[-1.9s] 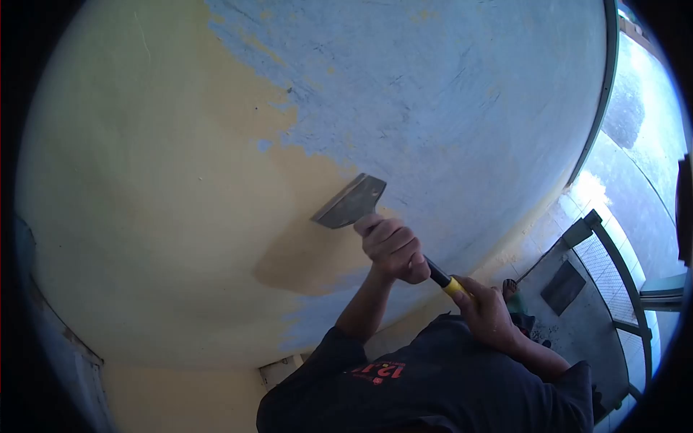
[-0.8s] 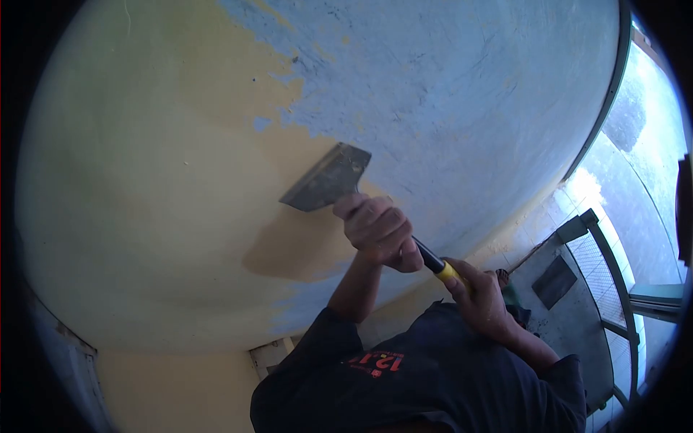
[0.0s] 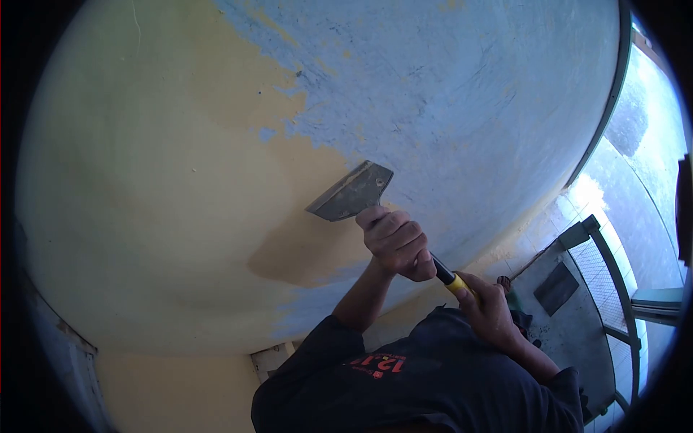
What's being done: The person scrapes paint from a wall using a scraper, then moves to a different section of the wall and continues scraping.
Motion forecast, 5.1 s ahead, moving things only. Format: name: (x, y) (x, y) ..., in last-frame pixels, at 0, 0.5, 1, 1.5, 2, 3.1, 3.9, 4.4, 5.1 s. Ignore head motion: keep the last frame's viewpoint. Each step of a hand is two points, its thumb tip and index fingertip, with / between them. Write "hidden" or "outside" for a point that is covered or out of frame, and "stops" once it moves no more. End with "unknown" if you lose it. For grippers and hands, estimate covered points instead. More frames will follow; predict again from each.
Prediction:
paint scraper with black and yellow handle: (436, 264) (428, 256) (423, 264) (422, 263) (415, 254) (453, 264) (435, 260) (392, 237) (552, 255)
left hand: (427, 246)/(416, 246) (418, 241)/(409, 239) (415, 248)/(405, 244) (410, 247)/(402, 242) (402, 240)/(395, 233) (436, 241)/(421, 246) (410, 234)/(389, 233) (350, 189)/(332, 195) (430, 280)/(443, 297)
right hand: (457, 289)/(454, 274) (451, 288)/(450, 272) (449, 290)/(447, 274) (443, 292)/(442, 276) (441, 286)/(439, 270) (468, 283)/(466, 260) (453, 276)/(448, 252) (425, 255)/(417, 232) (532, 315)/(522, 310)

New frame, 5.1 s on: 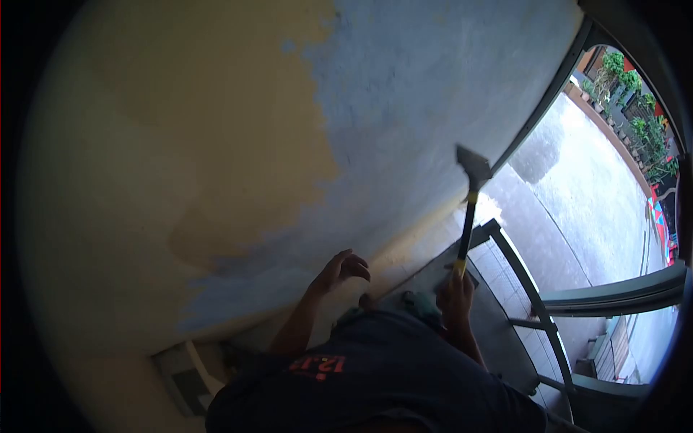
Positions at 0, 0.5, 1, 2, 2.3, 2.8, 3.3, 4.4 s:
paint scraper with black and yellow handle: (469, 220) (522, 223) (526, 252) (431, 208) (403, 223) (411, 232) (463, 322) (483, 294)
left hand: (350, 251)/(363, 268) (331, 343)/(332, 339) (352, 332)/(351, 324) (356, 399)/(355, 397) (377, 409)/(377, 408) (350, 383)/(346, 381) (347, 304)/(348, 300) (589, 417)/(598, 410)
right hand: (458, 270)/(446, 269) (516, 265)/(501, 260) (520, 284)/(508, 280) (426, 213)/(415, 225) (406, 224)/(392, 240) (413, 235)/(406, 253) (458, 336)/(449, 348) (479, 306)/(468, 311)

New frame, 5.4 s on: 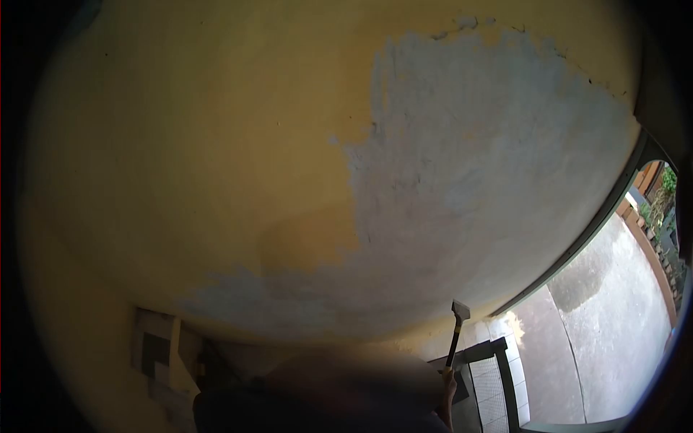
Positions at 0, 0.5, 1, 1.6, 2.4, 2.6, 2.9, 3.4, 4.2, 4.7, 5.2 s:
paint scraper with black and yellow handle: (454, 342) (441, 249) (426, 262) (431, 240) (438, 234) (440, 206) (445, 206) (448, 209) (451, 191) (457, 176) (453, 179)
left hand: (348, 367)/(350, 363) (376, 283)/(387, 276) (433, 234)/(418, 222) (432, 203)/(424, 201) (440, 192)/(431, 193) (440, 164)/(432, 166) (449, 164)/(439, 166) (452, 163)/(440, 166) (454, 141)/(445, 150) (459, 130)/(449, 136) (456, 124)/(449, 136)
right hand: (452, 367)/(437, 370) (436, 309)/(415, 293) (441, 286)/(407, 292) (448, 268)/(422, 285) (460, 259)/(431, 279) (462, 239)/(432, 263) (470, 234)/(440, 260) (474, 240)/(444, 269) (481, 223)/(449, 254) (489, 212)/(456, 244) (487, 210)/(453, 241)

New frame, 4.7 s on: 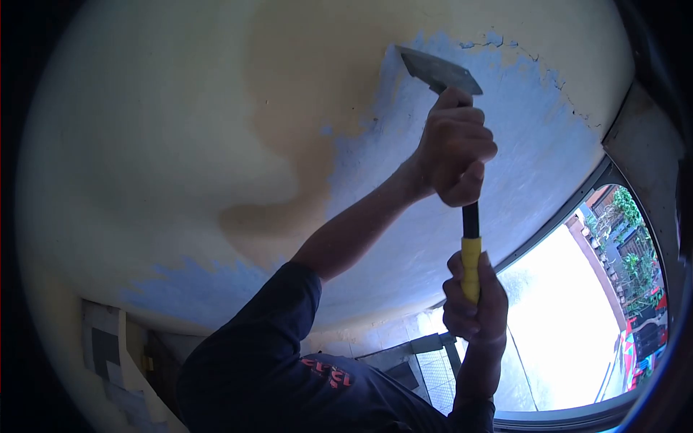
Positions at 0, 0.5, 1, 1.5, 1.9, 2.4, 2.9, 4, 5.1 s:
paint scraper with black and yellow handle: (470, 212) (466, 215) (473, 205) (459, 223) (471, 211) (479, 201) (453, 242) (454, 239) (428, 259)
left hand: (491, 173)/(465, 168) (490, 168)/(465, 167) (493, 160)/(470, 158) (481, 183)/(460, 181) (493, 170)/(471, 168) (502, 156)/(478, 157) (473, 202)/(456, 197) (466, 200)/(452, 195) (442, 225)/(423, 218)
right hand: (491, 249)/(456, 276) (489, 246)/(454, 273) (496, 241)/(460, 270) (482, 254)/(449, 280) (489, 246)/(457, 272) (499, 240)/(465, 269) (471, 273)/(441, 298) (472, 263)/(443, 286) (444, 278)/(417, 301)

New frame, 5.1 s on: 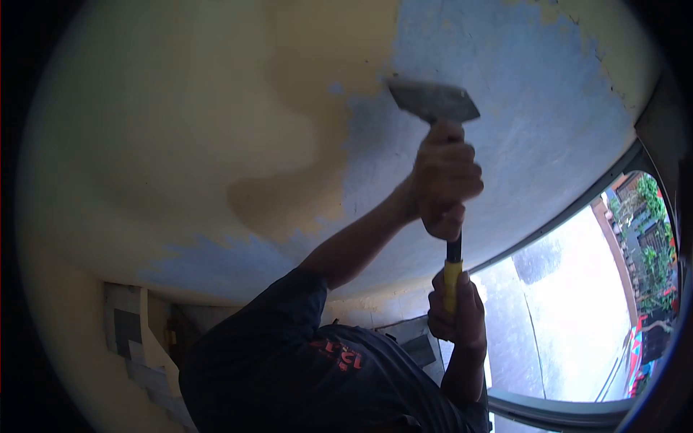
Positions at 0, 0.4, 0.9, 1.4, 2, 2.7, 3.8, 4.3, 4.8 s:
paint scraper with black and yellow handle: (454, 246) (450, 248) (448, 258) (456, 245) (458, 248) (472, 239) (465, 251) (470, 249) (477, 230)
left hand: (472, 208)/(450, 197) (469, 208)/(448, 197) (464, 219)/(445, 209) (474, 205)/(453, 195) (477, 208)/(457, 197) (490, 194)/(470, 185) (472, 215)/(463, 199) (479, 215)/(468, 201) (493, 193)/(475, 178)
right hand: (470, 267)/(438, 291) (468, 272)/(436, 296) (464, 284)/(432, 308) (476, 269)/(441, 294) unknown

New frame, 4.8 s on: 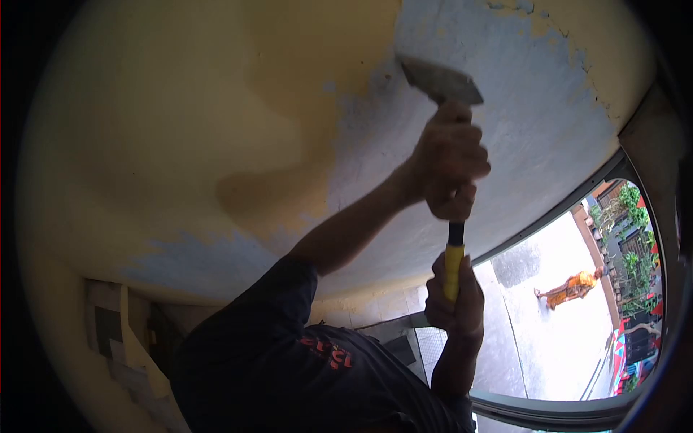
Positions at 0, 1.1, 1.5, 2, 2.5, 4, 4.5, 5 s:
paint scraper with black and yellow handle: (456, 227) (377, 342) (402, 381) (416, 357) (430, 326) (333, 253) (319, 216) (336, 256)
left hand: (472, 192)/(455, 178) (396, 324)/(380, 296) (430, 377)/(410, 335) (445, 339)/(418, 308) (460, 298)/(434, 277) (342, 247)/(327, 226) (312, 237)/(309, 192) (346, 252)/(328, 231)
right hand: (472, 252)/(440, 278) (398, 351)/(361, 362) (425, 382)/(386, 402) (435, 365)/(402, 387) (447, 336)/(416, 361) (355, 300)/(328, 286) (351, 289)/(325, 268) (356, 304)/(330, 293)

